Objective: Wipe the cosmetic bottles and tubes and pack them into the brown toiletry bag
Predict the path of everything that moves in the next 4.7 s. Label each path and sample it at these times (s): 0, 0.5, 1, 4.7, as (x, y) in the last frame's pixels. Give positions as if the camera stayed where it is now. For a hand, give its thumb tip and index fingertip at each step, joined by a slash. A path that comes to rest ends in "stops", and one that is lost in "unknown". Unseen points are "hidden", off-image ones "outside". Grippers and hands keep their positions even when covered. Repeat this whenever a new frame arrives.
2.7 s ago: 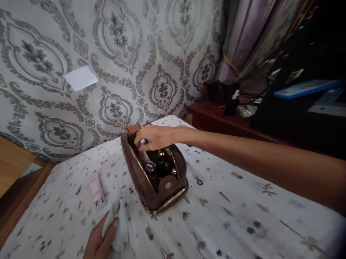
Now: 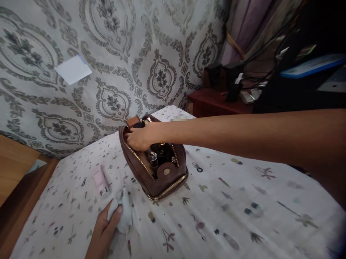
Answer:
pink cosmetic tube with silver cap: (101, 181) (101, 181) (101, 181) (107, 224)
white wipe: (122, 210) (121, 211) (119, 207) (87, 217)
left hand: (122, 205)/(125, 197) (122, 204)/(126, 197) (117, 201)/(120, 192) (92, 209)/(88, 203)

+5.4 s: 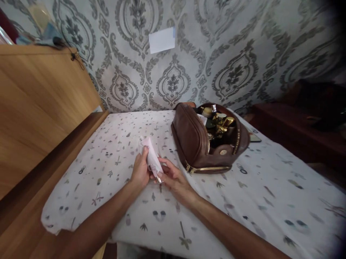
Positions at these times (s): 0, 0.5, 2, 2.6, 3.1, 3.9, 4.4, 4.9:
pink cosmetic tube with silver cap: (152, 158) (153, 155) (165, 158) (157, 166) (159, 156) (169, 151) (179, 159) (182, 177)
white wipe: (145, 150) (149, 154) (141, 153) (149, 150) (164, 154) (158, 154) (137, 147) hidden
left hand: (147, 144)/(156, 155) (152, 147)/(154, 148) (146, 143)/(143, 151) (139, 142)/(146, 148) (163, 152)/(167, 156) (164, 161)/(164, 157) (129, 149)/(135, 138) (157, 149)/(158, 141)
right hand: (158, 172)/(154, 160) (157, 176)/(158, 159) (174, 159)/(173, 157) (157, 173)/(157, 168) (161, 167)/(159, 164) (170, 160)/(168, 154) (180, 157)/(176, 157) (184, 166)/(171, 165)

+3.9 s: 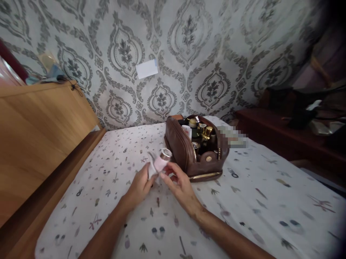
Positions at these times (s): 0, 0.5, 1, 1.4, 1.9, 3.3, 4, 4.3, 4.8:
pink cosmetic tube with silver cap: (161, 163) (167, 169) (162, 185) (163, 173) (209, 161) (203, 123) (185, 130) (183, 132) (185, 135)
white wipe: (151, 167) (134, 161) hidden hidden hidden (134, 159) stops
left hand: (157, 173)/(158, 169) (125, 165)/(131, 153) (149, 162)/(151, 154) (167, 150)/(159, 147) (186, 132)/(187, 133) (178, 135)/(183, 132) (178, 137)/(181, 127) (177, 140)/(173, 130) (176, 140)/(172, 130)
right hand: (161, 172)/(161, 165) (168, 167)/(167, 168) (170, 175)/(162, 176) (172, 180)/(164, 167) (256, 169)/(240, 155) (224, 121)/(212, 116) (195, 132)/(186, 125) (193, 134)/(186, 133) unknown

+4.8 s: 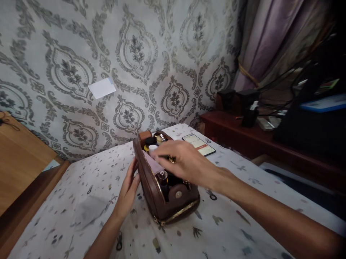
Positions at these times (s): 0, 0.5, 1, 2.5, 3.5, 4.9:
left hand: (138, 171)/(136, 156) (141, 164)/(140, 153) (139, 165)/(139, 154) (136, 165)/(138, 155) (140, 167)/(139, 154) (139, 130)/(140, 131)

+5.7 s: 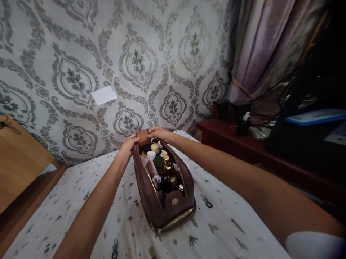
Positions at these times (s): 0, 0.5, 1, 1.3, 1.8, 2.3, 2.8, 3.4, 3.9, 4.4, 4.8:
brown toiletry bag: (164, 187) (164, 187) (164, 187) (164, 186) (163, 188) (164, 196) (163, 197) (163, 197) (161, 185) stops
left hand: (141, 136)/(140, 134) (142, 136)/(140, 130) (142, 135)/(140, 133) (144, 139)/(144, 137) (146, 149)/(148, 142) (144, 175)/(145, 167) (155, 193)/(155, 187) (141, 177)/(140, 164) (138, 142)/(137, 145) stops
right hand: (145, 131)/(144, 132) (147, 135)/(148, 129) (147, 133)/(150, 132) (149, 138)/(152, 137) (155, 145)/(153, 144) (187, 174)/(186, 176) (174, 213)/(179, 203) (187, 184)/(189, 168) (176, 182)/(175, 164) (178, 184)/(176, 166) (178, 184)/(175, 167)

